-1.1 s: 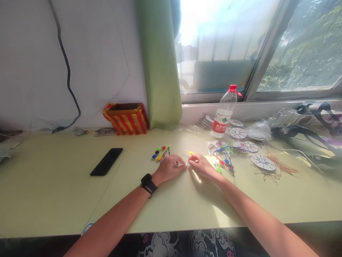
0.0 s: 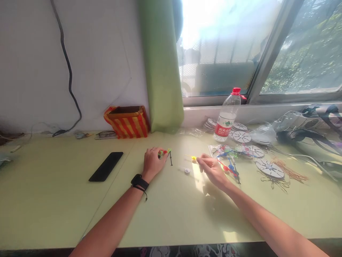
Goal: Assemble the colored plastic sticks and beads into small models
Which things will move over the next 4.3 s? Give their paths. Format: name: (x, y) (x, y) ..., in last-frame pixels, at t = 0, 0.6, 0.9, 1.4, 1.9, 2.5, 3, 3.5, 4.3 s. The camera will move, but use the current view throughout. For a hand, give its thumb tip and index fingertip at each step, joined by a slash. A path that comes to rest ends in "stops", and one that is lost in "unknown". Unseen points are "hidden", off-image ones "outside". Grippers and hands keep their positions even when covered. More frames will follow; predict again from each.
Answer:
white bead with thin stick: (187, 171) (187, 171) (187, 171) (187, 171) (185, 169) (186, 172) (191, 169) (197, 165) (192, 167)
black plastic stick: (171, 158) (171, 158) (171, 158) (171, 158) (171, 158) (170, 156) (169, 158) (180, 159) (182, 175)
left hand: (166, 154)/(165, 153) (165, 154)/(167, 153) (162, 152)/(161, 149) (160, 152)/(159, 151) (170, 158)/(172, 160) (169, 159)/(169, 161) (169, 157)/(170, 160) (177, 161)/(178, 164) (187, 165)/(186, 162)
right hand: (198, 159)/(203, 175) (197, 159)/(201, 173) (198, 158)/(202, 172) (197, 159)/(201, 173) (190, 180)/(184, 177) (191, 176)/(185, 179) (188, 176)/(185, 175) (193, 167)/(188, 160) (192, 171)/(191, 174)

